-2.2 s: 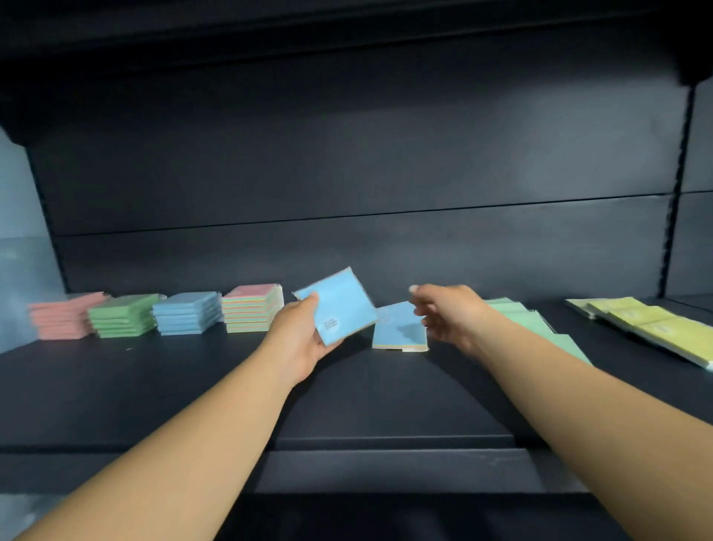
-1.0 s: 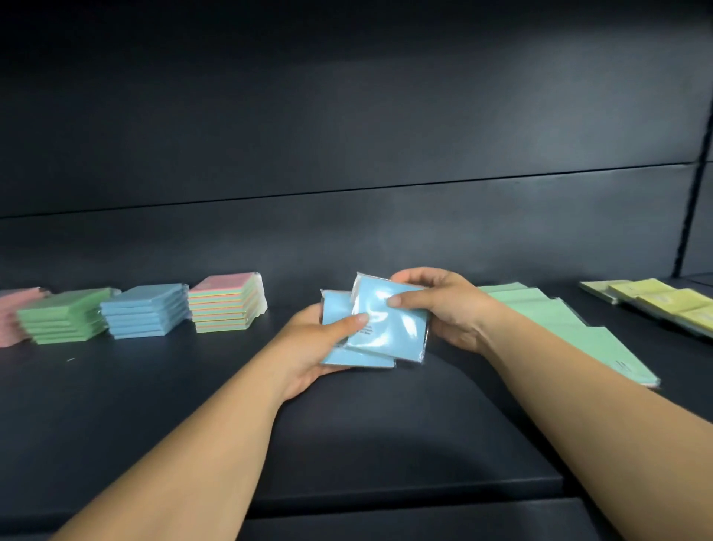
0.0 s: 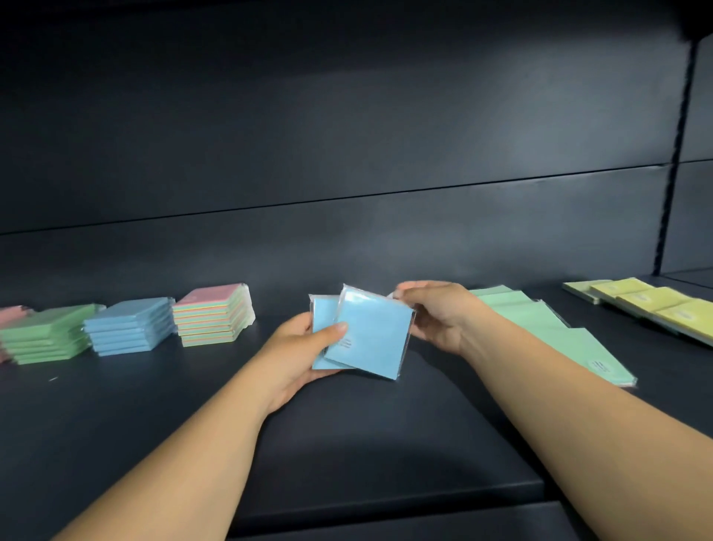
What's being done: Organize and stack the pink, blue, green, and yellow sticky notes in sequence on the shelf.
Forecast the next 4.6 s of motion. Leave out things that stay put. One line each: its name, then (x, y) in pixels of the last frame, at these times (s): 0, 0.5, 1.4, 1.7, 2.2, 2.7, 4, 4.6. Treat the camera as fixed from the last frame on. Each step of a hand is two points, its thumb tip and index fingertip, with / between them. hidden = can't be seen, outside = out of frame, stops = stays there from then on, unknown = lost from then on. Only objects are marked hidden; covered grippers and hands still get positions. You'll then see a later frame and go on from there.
blue sticky note pack: (371, 332) (360, 332) (355, 330) (314, 316) (304, 327) (304, 328) (348, 353) (352, 355)
blue sticky note pack: (379, 318) (379, 318) (379, 318) (379, 318) (385, 302) (368, 278) (345, 307) (350, 304)
left hand: (346, 323)/(353, 316) (358, 316)/(364, 318) (346, 301)/(355, 307) (305, 290)/(306, 292) (290, 298)/(288, 298) (287, 294)/(292, 302) (349, 306)/(340, 295) (350, 305)/(342, 292)
right hand: (393, 303)/(393, 290) (386, 271)/(381, 266) (364, 283)/(362, 262) (402, 270)/(414, 285) (384, 305)/(397, 289) (382, 274)/(383, 251) (365, 253)/(372, 273) (350, 257)/(347, 254)

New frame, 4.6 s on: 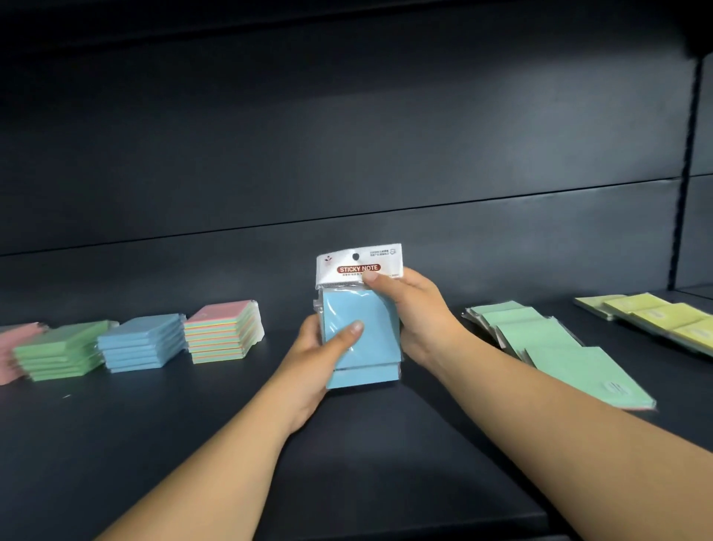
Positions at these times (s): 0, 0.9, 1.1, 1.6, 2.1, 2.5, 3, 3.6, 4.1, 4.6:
blue sticky note pack: (360, 323) (351, 353) (336, 343) (314, 338) (309, 339) (315, 339) (318, 349) (322, 349) hidden hidden
blue sticky note pack: (377, 337) (377, 337) (377, 337) (373, 324) (370, 321) (356, 290) (333, 312) (357, 323) (341, 351) (333, 346)
left hand: (359, 323)/(352, 310) (354, 364)/(342, 323) (340, 354)/(332, 325) (318, 336)/(303, 321) (313, 335)/(295, 320) (316, 328)/(304, 318) (327, 317)/(316, 314) (350, 338)/(321, 308) (346, 358)/(329, 306) (319, 358)/(316, 321)
right hand: (360, 276)/(357, 273) (351, 298)/(341, 316) (403, 291)/(414, 307) (379, 327)/(412, 322) (367, 339)/(399, 318) (366, 311)/(370, 282) (357, 292)/(349, 300) (372, 283)/(371, 261) (344, 292)/(361, 283) (339, 327)/(343, 325)

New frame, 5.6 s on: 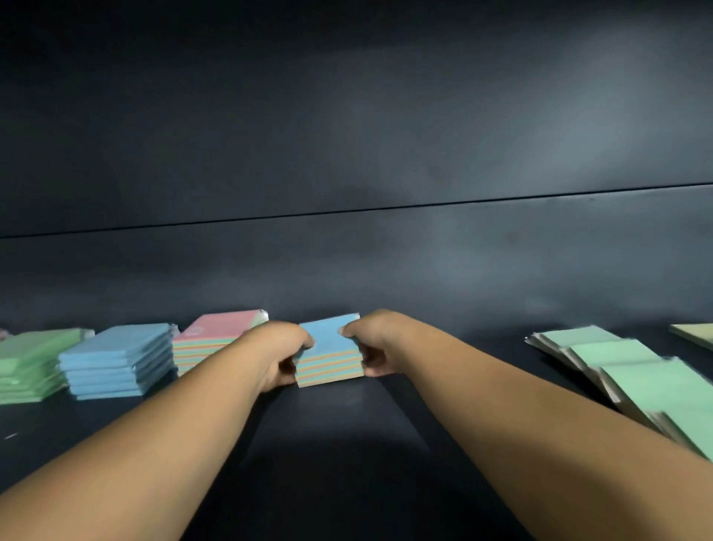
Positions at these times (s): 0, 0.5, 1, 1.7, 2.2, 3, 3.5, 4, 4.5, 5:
blue sticky note pack: (329, 344) (327, 347) (331, 342) (353, 349) stops
light green sticky note pack: (692, 426) (692, 426) (692, 426) (692, 426) (630, 426) (596, 344) (505, 370) (515, 395) (534, 397) hidden
light green sticky note pack: (657, 385) (657, 385) (657, 385) (657, 385) (657, 385) (657, 385) (660, 401) outside outside (677, 428)
left hand: (308, 346)/(310, 345) (298, 338)/(307, 332) (297, 335)/(300, 347) (360, 323)/(357, 325) outside/(684, 483) outside (565, 324)/(576, 333) (582, 350)/(583, 365) (613, 323)/(621, 371) (651, 351)/(652, 361)
right hand: (344, 336)/(347, 345) (360, 344)/(344, 348) (353, 344)/(351, 338) (526, 300)/(547, 319) outside outside (680, 365)/(678, 371) outside/(700, 343) outside/(705, 294) (683, 404)/(644, 311)

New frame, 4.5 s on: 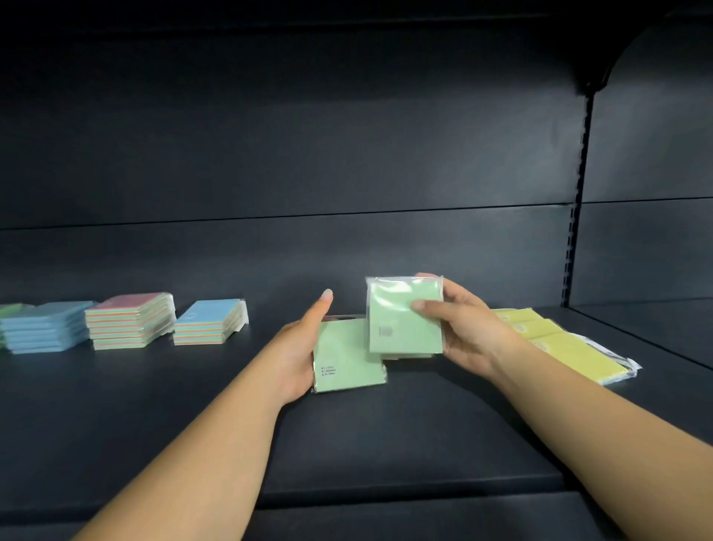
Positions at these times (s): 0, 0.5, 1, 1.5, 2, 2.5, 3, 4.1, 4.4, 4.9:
light green sticky note pack: (404, 316) (369, 356) (371, 359) (369, 352) (341, 341) (333, 343) (358, 350) (368, 370) hidden hidden
light green sticky note pack: hidden hidden hidden hidden (400, 338) (393, 295) (353, 294) (389, 321) (373, 333) (361, 352)
left hand: (336, 292)/(355, 325) (357, 310)/(362, 316) (374, 329)/(373, 304) (372, 336)/(374, 315) (342, 320)/(336, 307) (331, 323)/(336, 316) (359, 315)/(355, 307) (385, 345)/(372, 308) (364, 313)/(361, 297) (365, 343)/(354, 301)
right hand: (407, 304)/(403, 278) (370, 341)/(375, 289) (383, 310)/(384, 322) (387, 308)/(381, 324) (396, 310)/(426, 322) (394, 289)/(396, 289) (372, 280)/(381, 300) (373, 272)/(370, 285) (366, 284)/(359, 284) (355, 303)/(351, 306)

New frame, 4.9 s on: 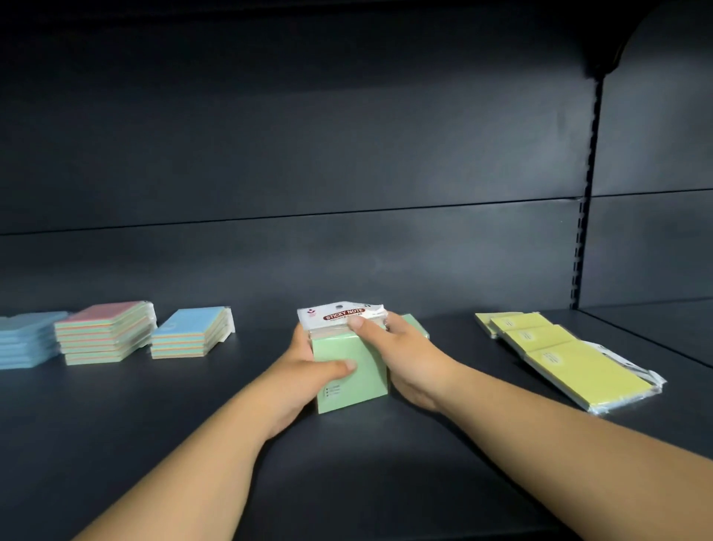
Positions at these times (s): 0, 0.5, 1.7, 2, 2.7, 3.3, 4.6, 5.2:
light green sticky note pack: (350, 367) (324, 351) (315, 351) (321, 355) (342, 378) hidden hidden hidden
light green sticky note pack: (412, 327) (394, 330) (388, 312) (370, 315) (372, 333) (335, 351) (329, 352) (320, 354)
light green sticky note pack: hidden hidden hidden hidden hidden hidden (387, 334) (395, 350)
left hand: (354, 358)/(342, 311) (329, 343)/(307, 317) (319, 340)/(304, 324) (322, 333)/(320, 322) (359, 347)/(332, 316) (333, 367)/(325, 309) (340, 353)/(317, 310) (331, 350)/(307, 314)
right hand: (343, 313)/(340, 315) (401, 311)/(432, 320) (387, 307)/(378, 294) (367, 312)/(362, 289) (369, 277)/(364, 291) (349, 297)/(338, 305) (353, 253)/(359, 270) (386, 326)/(401, 338)

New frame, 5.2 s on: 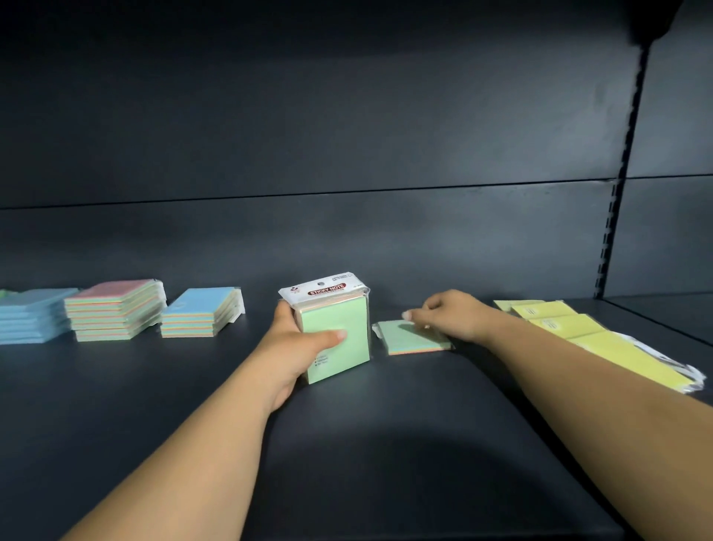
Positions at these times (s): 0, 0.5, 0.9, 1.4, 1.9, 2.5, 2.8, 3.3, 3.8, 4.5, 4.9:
light green sticky note pack: (334, 338) (333, 338) (325, 331) (339, 346) (343, 356) (337, 353) (339, 354) (335, 360) hidden hidden hidden
light green sticky note pack: (413, 336) (409, 336) (396, 302) (382, 297) (386, 312) (385, 321) (381, 313) (373, 325) (352, 351) (346, 345) (286, 297)
left hand: (345, 334)/(321, 296) (345, 333)/(321, 297) (336, 320)/(313, 302) (350, 305)/(351, 304) (366, 331)/(336, 305) (363, 329)/(326, 302) (362, 329)/(328, 302) (357, 349)/(340, 293) (362, 353)/(347, 300) (351, 344)/(348, 320) (301, 289)/(291, 299)
right hand: (402, 311)/(417, 324) (389, 334)/(413, 303) (404, 281)/(405, 264) (386, 277)/(385, 247) (400, 256)/(414, 307) (401, 284)/(421, 336) (390, 275)/(397, 291) (372, 264)/(376, 270) (358, 272)/(335, 298) (362, 338)/(343, 312) (307, 289)/(306, 300)

